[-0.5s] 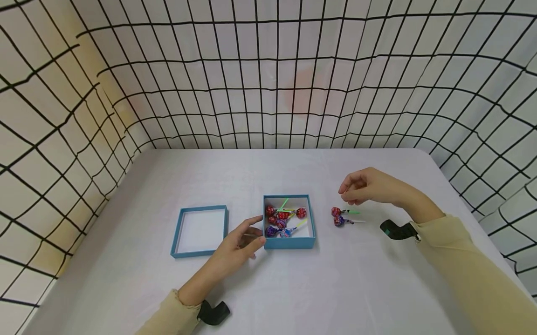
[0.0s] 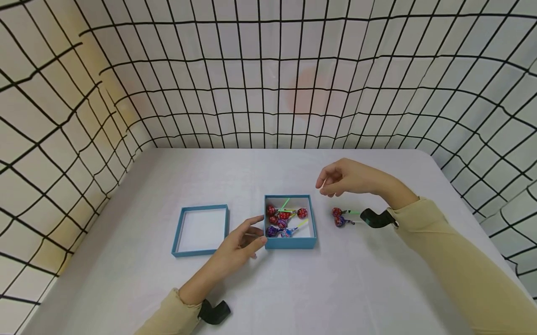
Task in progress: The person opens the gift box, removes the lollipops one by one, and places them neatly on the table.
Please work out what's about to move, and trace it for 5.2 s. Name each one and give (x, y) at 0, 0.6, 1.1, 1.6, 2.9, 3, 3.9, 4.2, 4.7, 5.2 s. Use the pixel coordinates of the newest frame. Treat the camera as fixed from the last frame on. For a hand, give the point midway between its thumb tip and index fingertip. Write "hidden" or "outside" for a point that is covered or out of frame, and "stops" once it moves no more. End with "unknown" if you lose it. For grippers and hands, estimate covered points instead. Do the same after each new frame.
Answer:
red lollipop with green stick: (274, 220) (274, 220) (274, 220) (274, 220) (274, 220) (274, 220) (273, 219) (273, 218) (274, 210) (275, 205)
right hand: (323, 191) (303, 196) (295, 201) (293, 203) (294, 210) (295, 211) (295, 210) (295, 209) (299, 203) (300, 199)

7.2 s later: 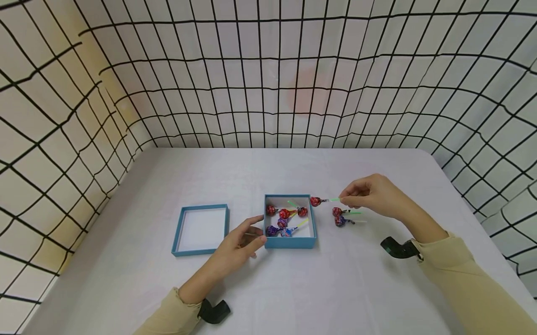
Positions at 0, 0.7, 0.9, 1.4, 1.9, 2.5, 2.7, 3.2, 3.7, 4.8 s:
red lollipop with green stick: (318, 201) (335, 219) (337, 223) (341, 229) stops
right hand: (345, 201) (362, 219) (364, 223) (367, 230) (367, 232) (367, 232) (368, 231) (366, 224) (354, 212) (304, 200)

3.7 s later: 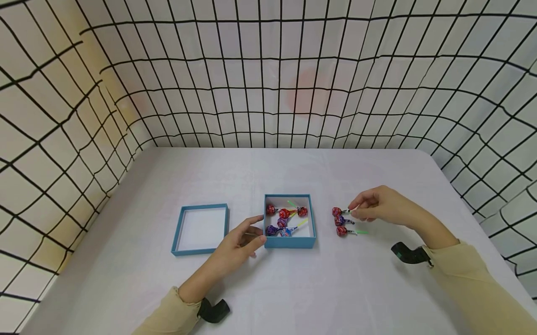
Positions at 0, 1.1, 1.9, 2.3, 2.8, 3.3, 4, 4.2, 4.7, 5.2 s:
dark red lollipop with green stick: (301, 211) (301, 211) (301, 211) (302, 211) (298, 211) (297, 212) (293, 208) (295, 206) (305, 204) (323, 209)
right hand: (353, 212) (304, 200) (291, 202) (292, 202) (300, 201) (308, 200) (314, 201) (318, 199) (332, 199) (352, 205)

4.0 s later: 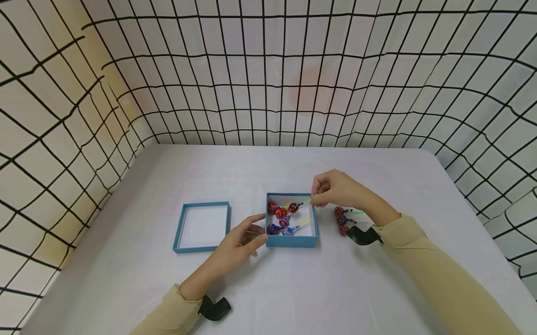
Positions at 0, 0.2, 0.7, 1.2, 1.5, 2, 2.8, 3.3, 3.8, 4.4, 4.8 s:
dark red lollipop with green stick: (295, 207) (297, 205) (307, 203) (326, 208) (336, 216) (348, 233) (348, 240) stops
right hand: (317, 200) (320, 198) (334, 198) (355, 204) (368, 214) (378, 230) (378, 239) stops

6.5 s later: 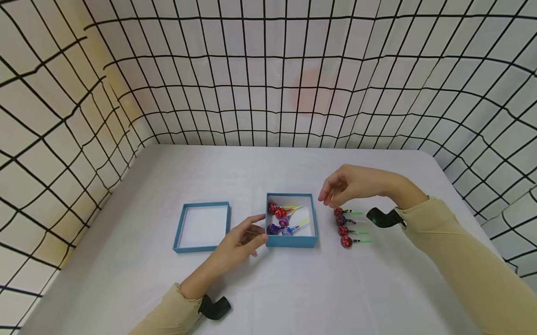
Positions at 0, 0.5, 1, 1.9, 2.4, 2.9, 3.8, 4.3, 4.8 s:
right hand: (331, 204) (307, 207) (301, 218) (303, 225) (302, 226) (302, 225) (301, 222) stops

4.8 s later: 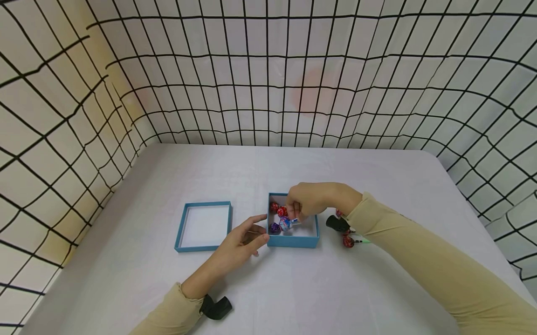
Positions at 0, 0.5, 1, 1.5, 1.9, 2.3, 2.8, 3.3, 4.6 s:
light blue lollipop with yellow stick: (287, 223) (286, 218) (296, 211) (311, 210) (326, 215) (338, 227) (350, 243) (355, 254) (355, 254)
right hand: (301, 220) (302, 215) (311, 210) (327, 210) (342, 216) (354, 228) (364, 244) (369, 255) (368, 256)

